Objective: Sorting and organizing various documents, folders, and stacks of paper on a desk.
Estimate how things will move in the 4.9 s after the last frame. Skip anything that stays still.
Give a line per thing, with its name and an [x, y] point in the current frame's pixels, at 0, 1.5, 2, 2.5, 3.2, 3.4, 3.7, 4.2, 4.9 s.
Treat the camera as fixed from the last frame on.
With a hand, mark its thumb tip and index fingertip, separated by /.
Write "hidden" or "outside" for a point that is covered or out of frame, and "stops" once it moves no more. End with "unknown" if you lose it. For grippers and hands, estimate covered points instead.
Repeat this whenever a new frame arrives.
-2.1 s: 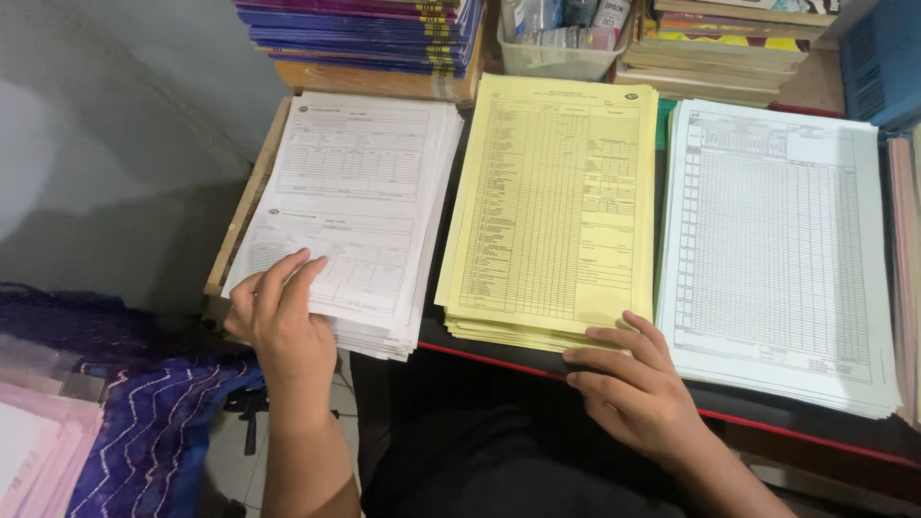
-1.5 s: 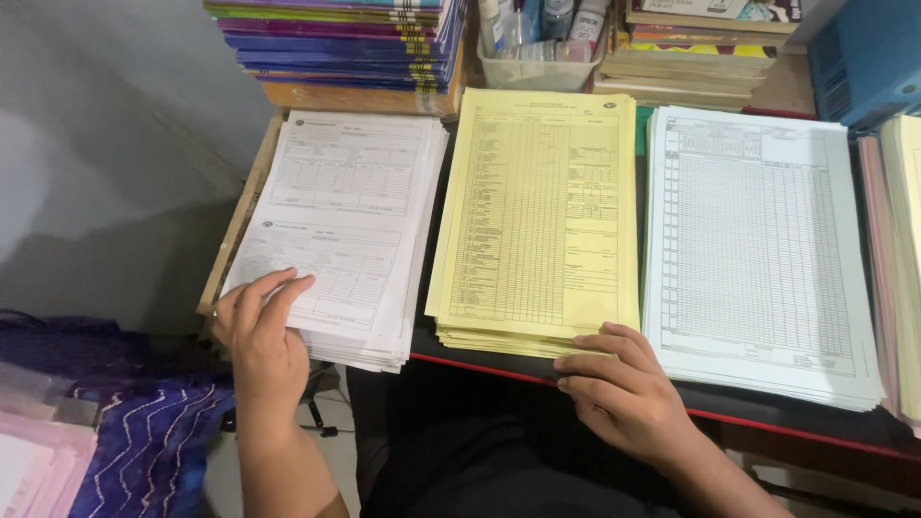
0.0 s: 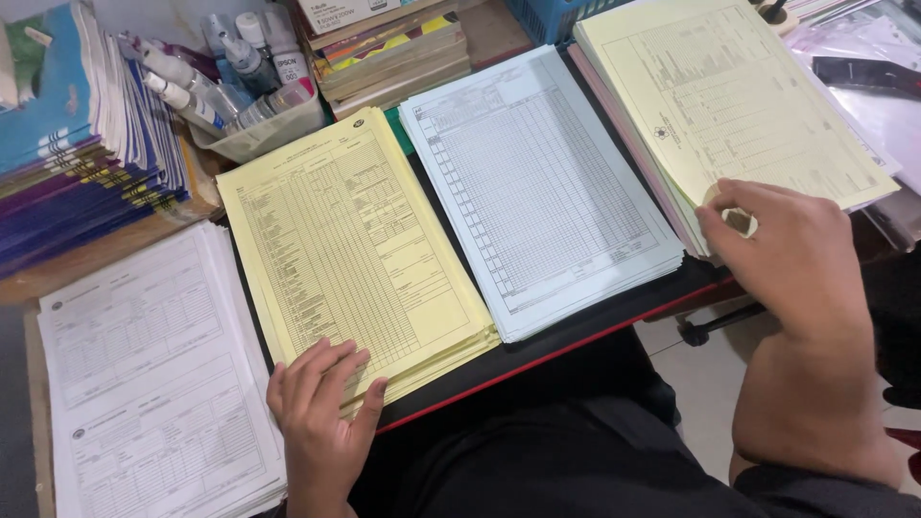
yellow form sheet with emblem: [734, 98] [719, 103] [714, 105] [716, 104] [725, 107] [726, 109] [726, 113] [725, 114] [696, 104]
left hand: [382, 381]/[368, 360] [378, 403]/[367, 361] [376, 403]/[368, 363] [371, 399]/[367, 364] [367, 389]/[369, 363] [368, 388]/[368, 363] [367, 385]/[368, 364] stops
right hand: [711, 213]/[715, 230] [676, 199]/[658, 174] [676, 203]/[662, 174] [679, 196]/[663, 181] [686, 215]/[666, 179] [698, 253]/[687, 196] [708, 262]/[699, 215] [713, 260]/[705, 225] [794, 194]/[774, 181]

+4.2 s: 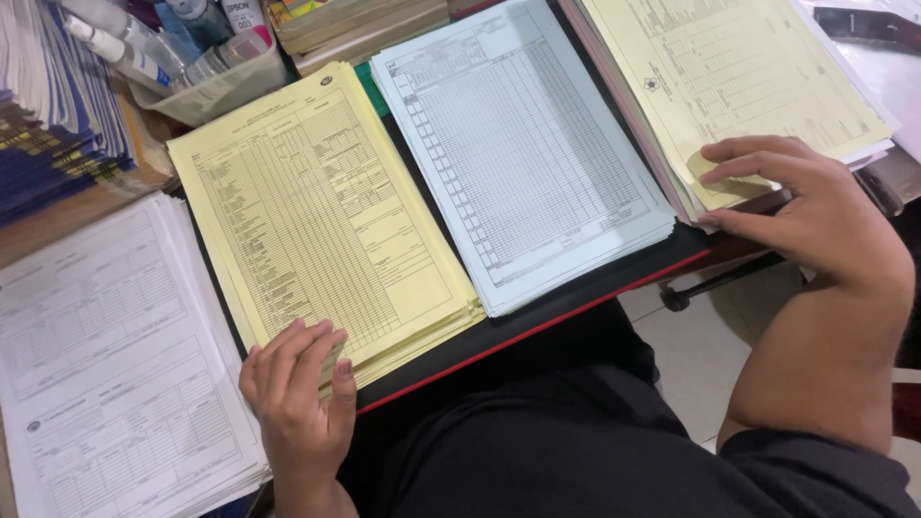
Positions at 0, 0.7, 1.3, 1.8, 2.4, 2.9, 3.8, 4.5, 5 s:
yellow form sheet with emblem: [730, 58] [701, 44] [322, 259] [314, 257] [309, 251] [324, 241] [334, 228] [298, 358] [259, 378]
light blue grid form sheet: hidden hidden hidden hidden hidden hidden [336, 336] [300, 245] [303, 246]
left hand: [344, 362]/[344, 340] [349, 357]/[342, 340] [362, 394]/[335, 378] [371, 390]/[341, 378] [387, 396]/[342, 378] [370, 381]/[351, 362] [365, 393]/[360, 381] [306, 449]/[322, 408] [192, 471]/[198, 449]
right hand: [708, 222]/[701, 184] [798, 147]/[779, 133] [396, 375]/[368, 374] [390, 365]/[385, 355] [392, 370]/[382, 362] [407, 360]/[405, 324] [435, 316]/[442, 296] [440, 483]/[453, 496] [447, 337]/[445, 323]

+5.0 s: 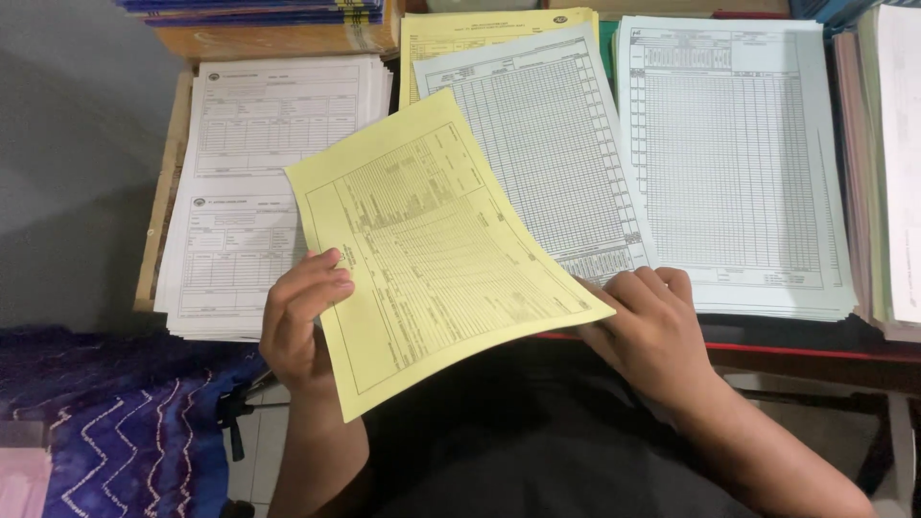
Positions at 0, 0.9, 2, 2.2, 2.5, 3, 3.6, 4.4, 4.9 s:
yellow form sheet with emblem: [432, 256] [386, 253] [404, 251] [405, 252] [406, 250] [414, 254] [418, 254] stops
light blue grid form sheet: [544, 161] [742, 163] [657, 169] [662, 164] [684, 143] [681, 160] [690, 161] [727, 138] [741, 155]
left hand: [356, 303]/[357, 288] [297, 307]/[302, 281] [326, 304]/[324, 281] [330, 306]/[324, 280] [325, 302]/[325, 279] [336, 310]/[338, 281] stops
right hand: [580, 306]/[586, 293] [909, 124]/[916, 92] [745, 101]/[707, 61] [706, 124]/[676, 92] [555, 257]/[529, 167] [601, 283]/[602, 234] [614, 289]/[618, 262] [743, 274]/[732, 279] [782, 305]/[756, 295]

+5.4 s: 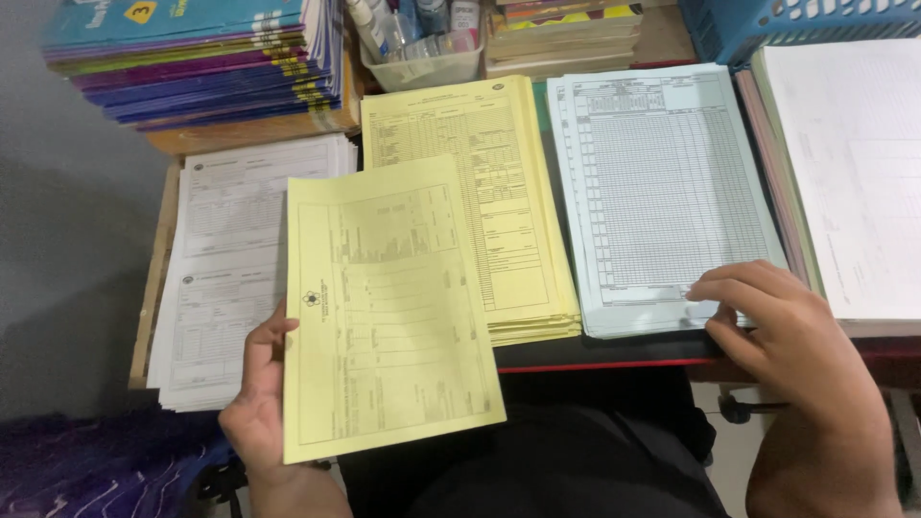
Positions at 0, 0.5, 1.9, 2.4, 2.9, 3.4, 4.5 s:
yellow form sheet with emblem: [389, 302] [403, 287] [393, 324] [440, 334] [470, 307] [476, 281] [461, 247]
light blue grid form sheet: [669, 180] [653, 192] stops
left hand: [251, 390]/[292, 329] [353, 356]/[293, 291] [423, 422]/[375, 334] [331, 437]/[306, 374] [388, 341]/[360, 281] [433, 375]/[411, 341] [522, 369]/[494, 352]
right hand: [719, 315]/[694, 300] [557, 376]/[542, 359] [486, 436]/[445, 376] [561, 373]/[567, 326] [550, 348]/[549, 269] [563, 322]/[560, 261] [544, 354]/[555, 303]

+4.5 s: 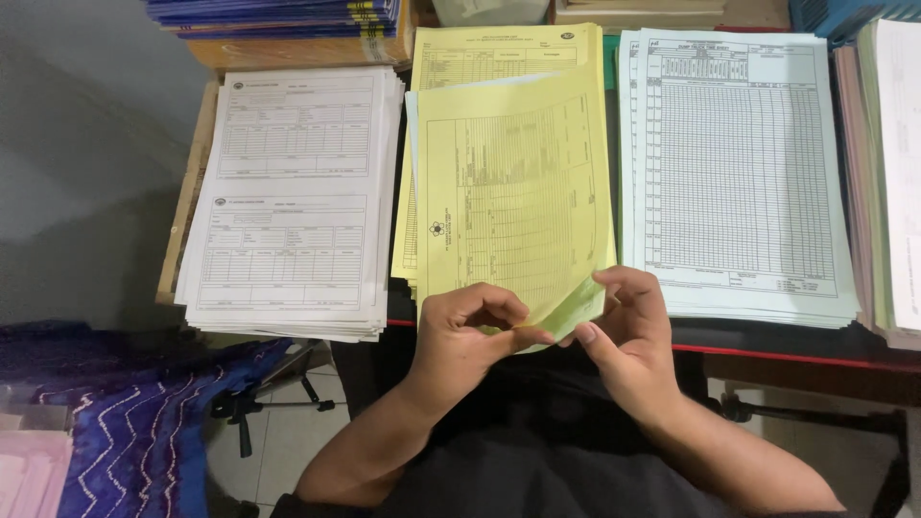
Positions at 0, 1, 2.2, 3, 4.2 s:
yellow form sheet with emblem: [511, 201] [484, 195] [499, 162] [465, 83] [465, 83]
light blue grid form sheet: [578, 307] [589, 281] [775, 219] [639, 280] [613, 237]
left hand: [558, 336]/[531, 315] [517, 298]/[523, 275] [561, 264]/[564, 247] [538, 332]/[536, 260] [488, 290]/[459, 217]
right hand: [580, 324]/[599, 273] [557, 329]/[562, 354] [857, 340]/[906, 353] [720, 366]/[721, 386] [718, 297]/[773, 237]

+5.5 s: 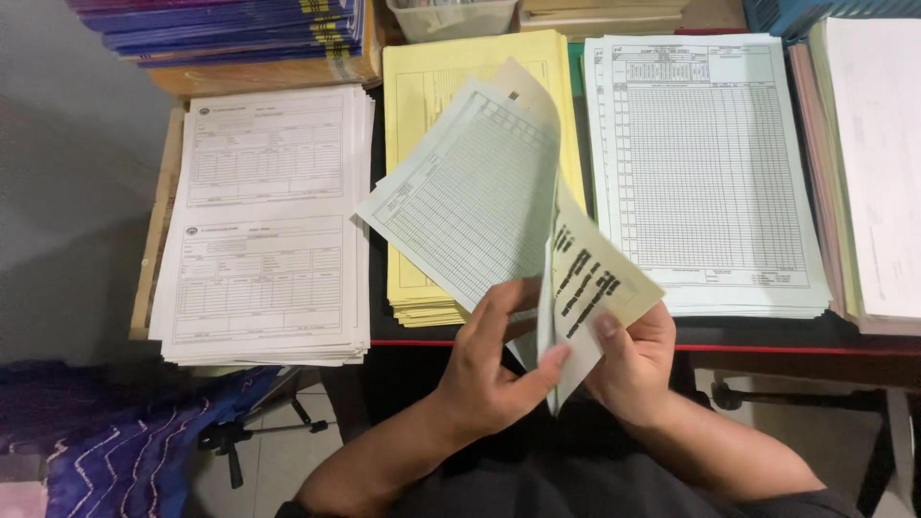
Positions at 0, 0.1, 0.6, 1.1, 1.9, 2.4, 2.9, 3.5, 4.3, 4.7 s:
light blue grid form sheet: [475, 201] [475, 205] [445, 235] [468, 260] [556, 221] [558, 222] [635, 210] [718, 197] [713, 184] [725, 179]
cream sheet with bold black text: [587, 281] [595, 266] [608, 244] [600, 237] [458, 87] [410, 132] [472, 216] [487, 202] [505, 202] [513, 202]
left hand: [565, 349]/[545, 282] [528, 324]/[531, 284] [439, 295]/[389, 254] [573, 380]/[573, 309] [550, 352]/[563, 349] [499, 315]/[513, 325] [462, 305]/[488, 317] [475, 308]/[488, 312] [499, 320]/[492, 305] [504, 316]/[500, 307]
right hand: [608, 318]/[608, 284] [611, 309]/[615, 274] [686, 299]/[709, 252] [626, 283]/[613, 288] [680, 251]/[657, 220] [695, 245]/[686, 222] unknown

